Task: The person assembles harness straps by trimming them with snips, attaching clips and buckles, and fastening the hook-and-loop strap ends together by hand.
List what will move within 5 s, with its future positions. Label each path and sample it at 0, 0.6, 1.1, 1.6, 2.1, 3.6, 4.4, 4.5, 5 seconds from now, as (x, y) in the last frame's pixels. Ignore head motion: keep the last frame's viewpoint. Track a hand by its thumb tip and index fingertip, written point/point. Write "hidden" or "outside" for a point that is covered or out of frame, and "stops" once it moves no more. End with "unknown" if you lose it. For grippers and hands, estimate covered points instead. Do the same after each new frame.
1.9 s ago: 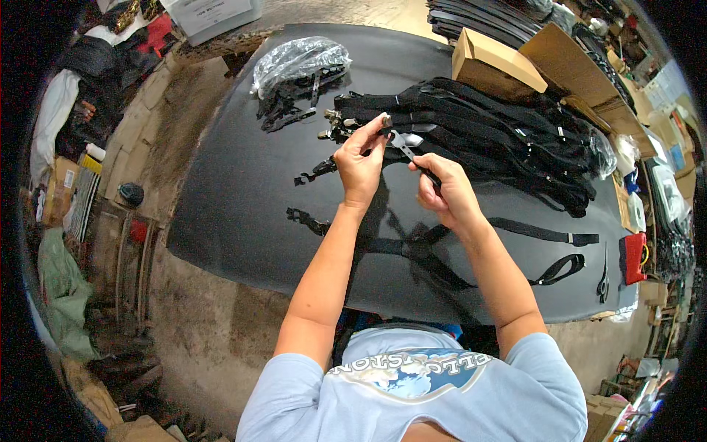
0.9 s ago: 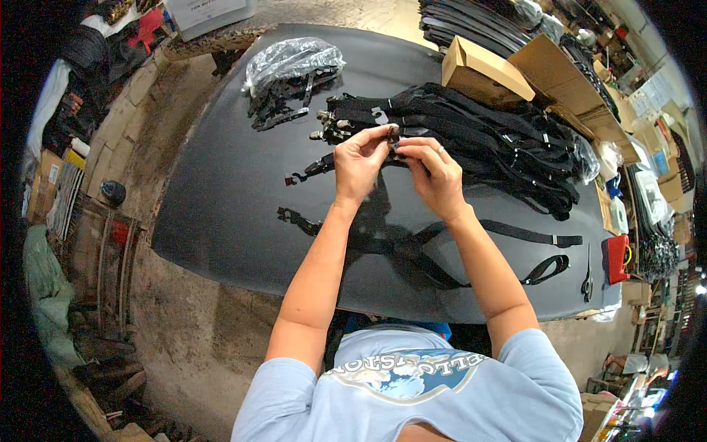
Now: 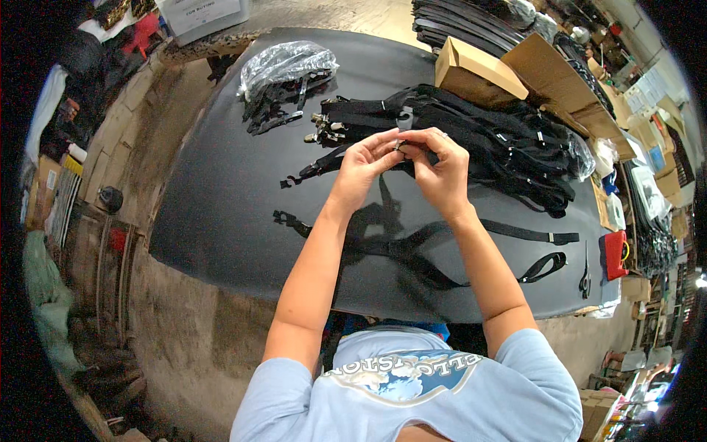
black Y-shaped suspenders: (403, 166) (422, 170) (427, 173) (428, 173) (432, 175) (391, 175) (399, 178) stops
black plastic hanger tab: (404, 123) (414, 133) (418, 140) (420, 141) (426, 149) (270, 175) (280, 198) stops
black plastic hanger tab: hidden hidden hidden hidden hidden (286, 119) (273, 124) (304, 109) (334, 104)
left hand: (399, 154)/(392, 122) (410, 156)/(407, 138) (412, 162)/(413, 161) (413, 162)/(410, 159) (418, 163)/(418, 150) (290, 173)/(279, 175) (274, 173)/(269, 169) (275, 174)/(270, 170) (296, 151)/(290, 142)
right hand: (410, 147)/(405, 137) (422, 121)/(418, 122) (427, 130)/(418, 135) (430, 134)/(420, 139) (422, 156)/(419, 143) (331, 132)/(328, 127) (283, 130)/(286, 123) (311, 118)/(323, 112) (339, 111)/(349, 107)

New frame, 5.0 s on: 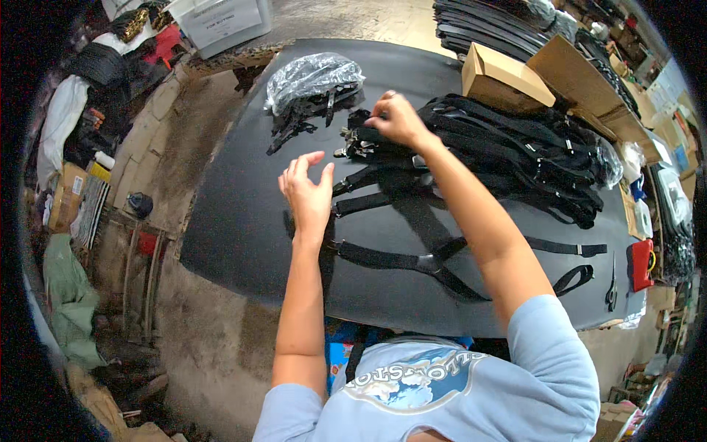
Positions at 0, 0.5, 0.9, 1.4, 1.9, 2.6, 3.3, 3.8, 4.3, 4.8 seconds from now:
black Y-shaped suspenders: (425, 135) (425, 135) (400, 155) (432, 174) (475, 195) (487, 238) (488, 244) (487, 227) (497, 219) (489, 249)
black plastic hanger tab: (360, 117) (369, 103) (404, 158) (452, 160) (487, 182) (495, 220) (494, 225) (488, 199) (489, 223) (489, 231)
left hand: (324, 166)/(318, 157) (354, 129)/(390, 133) (368, 117)/(375, 108) (410, 142)/(405, 112) (465, 181)/(469, 141) (487, 212)/(498, 192) (476, 238)/(481, 222) (478, 222)/(487, 207) (477, 258)/(474, 226) (472, 264)/(472, 235)
right hand: (366, 123)/(376, 118) (383, 111)/(389, 107) (409, 170)/(412, 165) (460, 186)/(442, 185) (514, 216)/(508, 185) (503, 236)/(512, 226) (507, 236)/(511, 225) (488, 248)/(486, 245) (492, 246)/(491, 233) (507, 227)/(487, 232)

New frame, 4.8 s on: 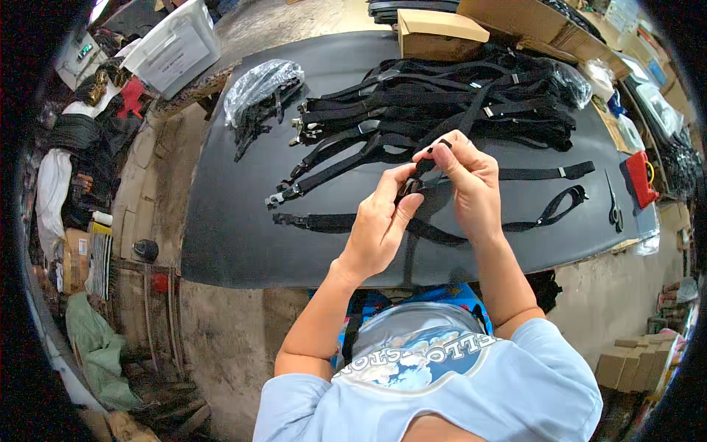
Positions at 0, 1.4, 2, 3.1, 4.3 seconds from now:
black Y-shaped suspenders: (431, 177) (359, 162) (343, 161) (322, 167) (322, 167)
black Y-shaped suspenders: hidden hidden hidden (335, 111) (375, 114)
black plastic hanger tab: (426, 160) (288, 172) (240, 160) (260, 170) (260, 170)
black plastic hanger tab: hidden (272, 108) (272, 108) (348, 88) (423, 119)
left hand: (416, 195)/(412, 169) (336, 176)/(330, 159) (280, 165)/(278, 158) (284, 153)/(279, 143) (327, 80)/(330, 75)
right hand: (434, 147)/(419, 160) (345, 162)/(335, 155) (280, 110)/(275, 108) (351, 74)/(334, 74) (431, 138)/(431, 134)

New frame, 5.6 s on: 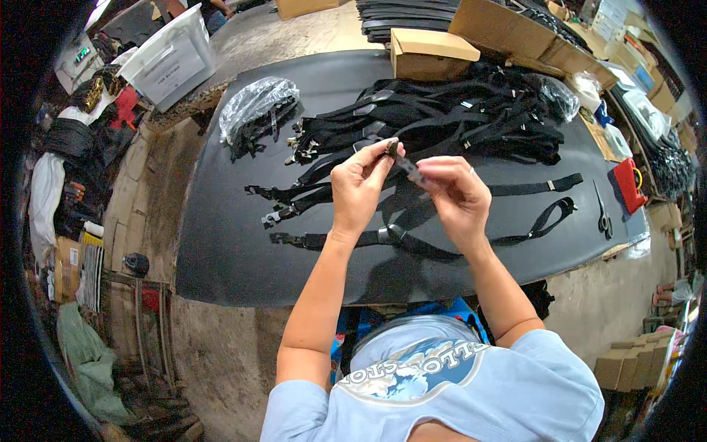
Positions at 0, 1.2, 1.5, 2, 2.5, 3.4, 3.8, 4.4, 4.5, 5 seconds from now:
black Y-shaped suspenders: (389, 161) (409, 192) (406, 198) (394, 191) (402, 208) (408, 206) (422, 211) (415, 211) (418, 212) (438, 210)
black plastic hanger tab: (409, 168) (414, 173) (406, 169) (395, 171) (414, 169) (423, 169) (442, 174) (444, 192) (447, 195) (442, 203)
left hand: (390, 157)/(395, 140) (406, 174)/(411, 153) (401, 180)/(405, 161) (387, 171)/(390, 156) (400, 189)/(404, 183) (406, 201)/(403, 182) (418, 205)/(417, 191) (421, 214)/(418, 207) (424, 217)/(422, 209) (428, 223)/(428, 206)
right hand: (419, 184)/(424, 163) (422, 181)/(423, 172) (423, 174)/(414, 158) (413, 199)/(400, 193) (413, 196)/(407, 183) (419, 178)/(422, 177) (439, 178)/(438, 183) (440, 197)/(435, 198) (442, 199)/(437, 201) (438, 213)/(438, 201)

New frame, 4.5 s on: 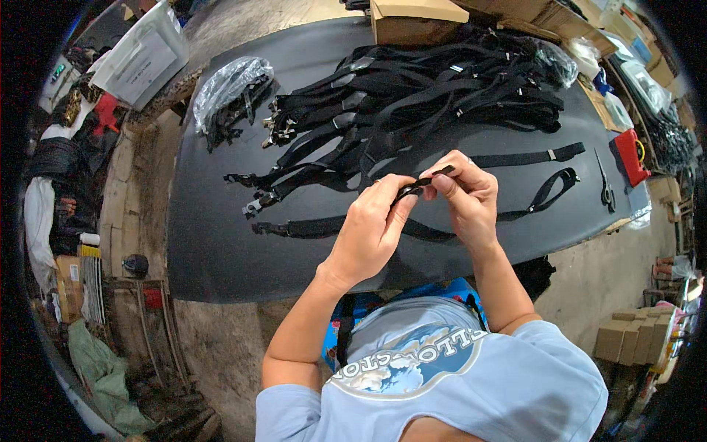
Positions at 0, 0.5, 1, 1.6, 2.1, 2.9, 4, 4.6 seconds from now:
black Y-shaped suspenders: (409, 227) (409, 227) (409, 227) (409, 227) (409, 227) (377, 185) (360, 239) (335, 224)
black Y-shaped suspenders: (405, 191) (429, 187) (398, 171) (330, 92) (362, 133) hidden hidden hidden
black plastic hanger tab: (436, 175) (430, 185) (367, 180) (200, 146) (253, 165) hidden hidden hidden
left hand: (411, 199)/(409, 189) (417, 205)/(415, 187) (376, 186)/(376, 163) (215, 139)/(212, 143) (311, 191)/(301, 174) (346, 191)/(331, 198) (378, 220)/(376, 206) (479, 224)/(487, 208)
right hand: (432, 178)/(425, 180) (428, 194)/(427, 181) (399, 169)/(385, 162) (432, 159)/(434, 116) (490, 227)/(492, 205) (526, 181)/(525, 172) (531, 205)/(530, 191) (539, 204)/(531, 191)

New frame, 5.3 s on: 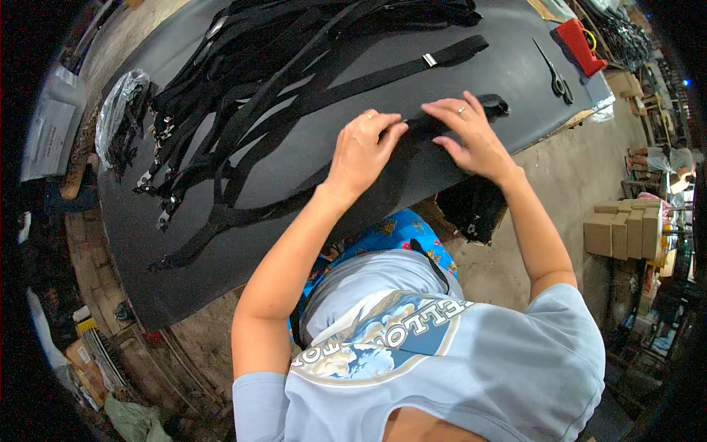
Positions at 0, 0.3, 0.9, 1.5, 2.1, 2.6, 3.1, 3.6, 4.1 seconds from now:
black Y-shaped suspenders: (221, 217) (219, 223) (228, 211) (226, 216) (244, 206) (231, 211) (227, 209) (232, 210) (233, 209)
left hand: (401, 131)/(396, 113) (385, 117)/(386, 119) (402, 142)/(401, 129) (416, 149)/(412, 131) (430, 149)/(422, 138) (408, 156)/(400, 136) (313, 193)/(304, 171) (303, 194)/(294, 176) (293, 196)/(283, 175)
right hand: (444, 135)/(434, 106) (472, 118)/(469, 103) (487, 82)/(503, 77) (427, 124)/(424, 140) (438, 131)/(434, 128) (439, 140)/(428, 120) (450, 132)/(442, 113) (355, 185)/(337, 147) (302, 194)/(303, 183)

